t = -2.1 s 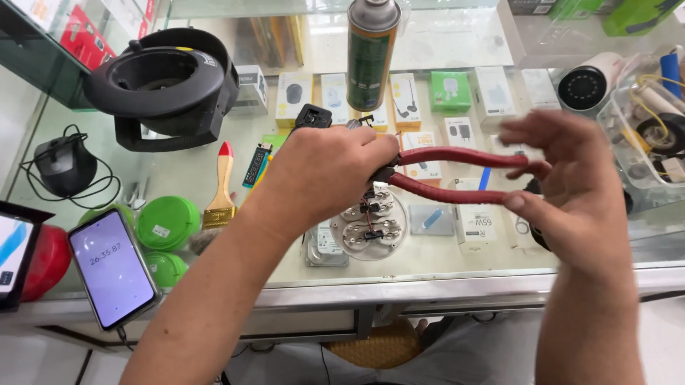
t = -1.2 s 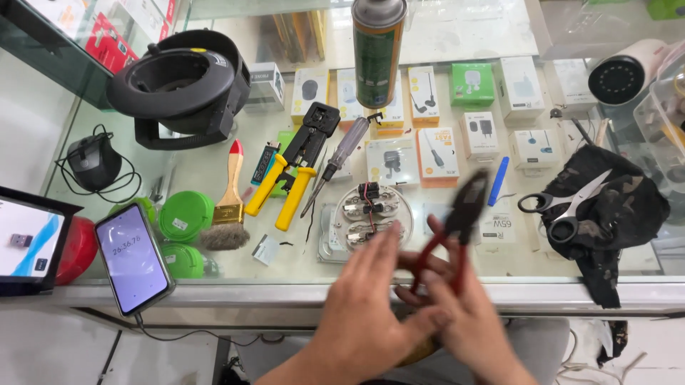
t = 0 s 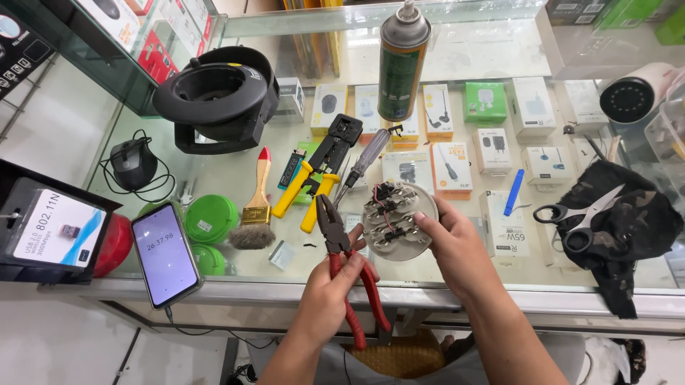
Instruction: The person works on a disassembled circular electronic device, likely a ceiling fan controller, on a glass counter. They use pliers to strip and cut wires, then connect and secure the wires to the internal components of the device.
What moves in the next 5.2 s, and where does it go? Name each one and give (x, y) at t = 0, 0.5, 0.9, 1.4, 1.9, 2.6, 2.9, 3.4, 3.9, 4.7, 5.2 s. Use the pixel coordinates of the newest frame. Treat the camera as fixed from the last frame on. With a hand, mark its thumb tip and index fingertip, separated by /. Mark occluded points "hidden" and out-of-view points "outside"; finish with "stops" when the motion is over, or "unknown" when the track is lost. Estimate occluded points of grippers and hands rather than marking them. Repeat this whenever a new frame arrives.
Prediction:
red-handled pliers: (342, 260) (306, 227) (321, 219) (360, 207) (390, 224) (385, 223) (388, 224) (391, 245) (390, 238) (404, 250) (393, 245)
round white socket plate with wiring: (399, 220) (434, 222) (443, 223) (455, 216) (472, 207) (468, 208) (470, 207) (478, 205) (479, 206) (474, 206) (469, 210)
left hand: (357, 251)/(377, 275) (331, 230)/(347, 233) (333, 251)/(343, 219) (356, 231)/(366, 207) (387, 236)/(406, 235) (385, 234)/(399, 234) (385, 231)/(386, 241) (403, 253)/(410, 268) (408, 238)/(391, 263) (412, 260)/(389, 282) (399, 251)/(367, 269)
right hand: (418, 213)/(412, 193) (444, 214)/(439, 196) (450, 220)/(449, 202) (452, 219)/(460, 213) (456, 220)/(473, 215) (452, 222)/(469, 220) (452, 219)/(473, 216) (459, 222)/(479, 220) (460, 221)/(484, 227) (453, 225)/(480, 231) (448, 230)/(475, 234)

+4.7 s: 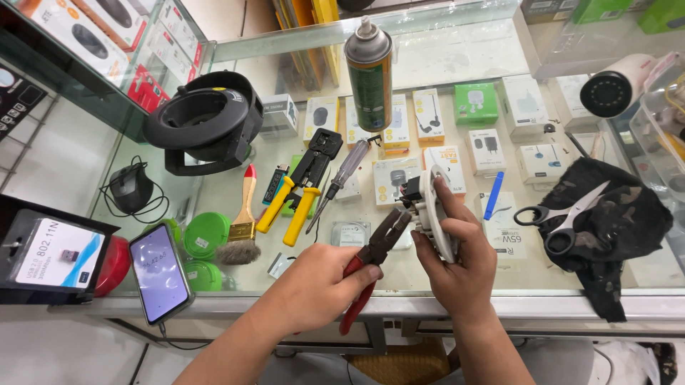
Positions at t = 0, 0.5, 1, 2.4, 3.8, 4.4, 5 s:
red-handled pliers: (369, 260) (360, 255) (355, 262) (348, 277) (364, 270) (358, 271) (348, 251)
round white socket plate with wiring: (431, 214) (429, 218) (426, 224) (426, 244) (407, 225) (449, 204) (463, 207)
left hand: (377, 270)/(354, 292) (366, 261)/(334, 280) (363, 270)/(340, 291) (364, 285)/(338, 286) (368, 274)/(347, 270) (368, 290)/(377, 278) (354, 261)/(341, 227)
right hand: (416, 234)/(440, 238) (413, 238)/(436, 242) (408, 246)/(434, 251) (420, 269)/(451, 269) (400, 248)/(415, 247) (491, 226)/(463, 191) (511, 229)/(499, 207)

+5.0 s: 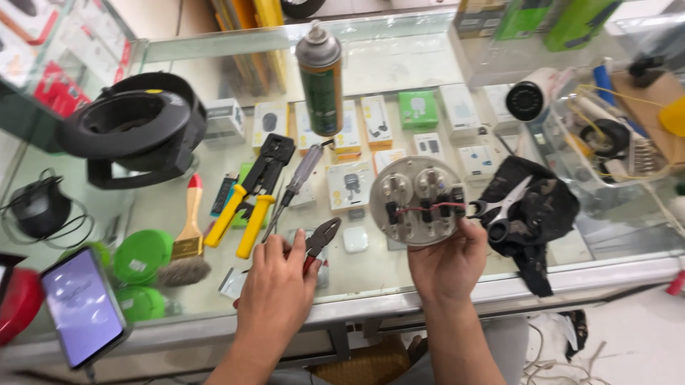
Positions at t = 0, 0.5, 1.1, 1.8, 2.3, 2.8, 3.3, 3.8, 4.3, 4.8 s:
red-handled pliers: (308, 255) (317, 239) (294, 233) stops
round white socket plate with wiring: (417, 202) (422, 206) (374, 232) (407, 265) (374, 256) (356, 248) stops
left hand: (316, 265)/(300, 231) (327, 250)/(307, 218) (368, 279)/(325, 211) (403, 312)/(362, 250) (372, 295)/(334, 242) (325, 292)/(295, 254) (285, 285)/(259, 253) (291, 277)/(274, 252) (305, 275)/(300, 252) (317, 271)/(316, 260)
right hand: (462, 219)/(450, 199) (461, 234)/(449, 202) (425, 229)/(400, 204) (453, 235)/(431, 233) (387, 302)/(396, 224) (376, 292)/(382, 211) (388, 291)/(383, 221) (393, 289)/(389, 221) (379, 289)/(386, 220) (400, 193)/(394, 178)

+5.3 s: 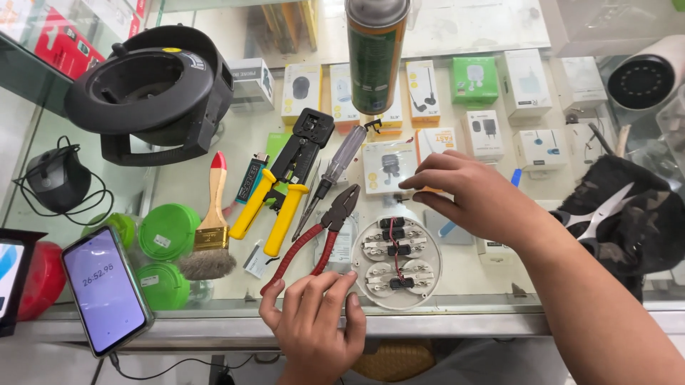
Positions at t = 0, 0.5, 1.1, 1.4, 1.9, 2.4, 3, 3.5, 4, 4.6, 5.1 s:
blue plastic pry tool: (516, 178) (516, 178) (516, 178) (516, 178) (516, 178) (516, 178) (516, 178) (516, 178) (516, 178) (506, 196) (494, 196)
left hand: (354, 295)/(354, 277) (377, 256)/(382, 231) (378, 249)/(387, 229) (377, 248)/(387, 228) (376, 251)/(387, 229) (375, 248)/(384, 230) (309, 282)/(312, 266) (313, 289)/(302, 256) (304, 288)/(292, 256) stops
right hand: (416, 196)/(402, 193) (421, 229)/(410, 224) (420, 239)/(413, 233) (421, 237)/(412, 230) (422, 238)/(408, 236) (419, 240)/(405, 226) (536, 106)/(533, 94) (480, 133)/(470, 121) (427, 149)/(422, 138) (522, 219)/(518, 215) (521, 214)/(511, 196)

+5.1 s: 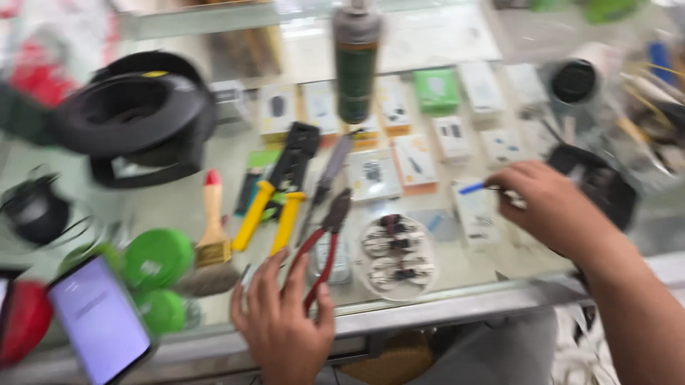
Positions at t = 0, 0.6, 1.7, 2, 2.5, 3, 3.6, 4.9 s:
left hand: (322, 284)/(306, 254) (267, 335)/(252, 317) (214, 281)/(215, 281) (183, 251)/(179, 240) (299, 239)/(251, 208) (300, 216)/(277, 188) (327, 236)/(334, 228) (267, 301)/(267, 285)
right hand: (501, 200)/(490, 185) (441, 153)/(433, 140) (441, 163)/(431, 141) (442, 174)/(430, 149) (444, 173)/(432, 149) (433, 187)/(425, 175) (421, 204)/(392, 205) (493, 102)/(491, 86)

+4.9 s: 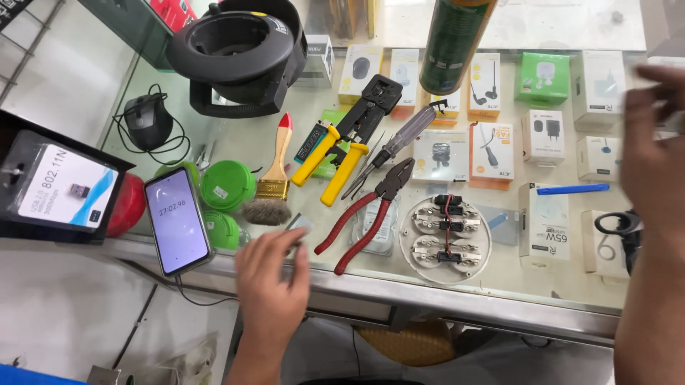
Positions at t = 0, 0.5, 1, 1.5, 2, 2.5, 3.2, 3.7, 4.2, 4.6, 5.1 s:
short black wire: hidden hidden hidden (449, 217) (478, 183) (462, 188) (458, 193) (458, 194) (462, 195) hidden hidden
left hand: (305, 246)/(309, 232) (351, 191)/(350, 194) (357, 200)/(350, 202) (431, 226)/(428, 231) (457, 191)/(475, 170) (440, 193)/(444, 191) (449, 196)/(445, 196) stops
right hand: (614, 96)/(617, 75) (556, 128)/(552, 106) (526, 157)/(521, 129) (480, 194)/(472, 186) (490, 174)/(485, 179) (483, 193)/(477, 195) (482, 212)/(474, 203) (482, 211)/(471, 204) (482, 211)/(471, 205) (482, 203)/(468, 204) (474, 205)/(474, 200)

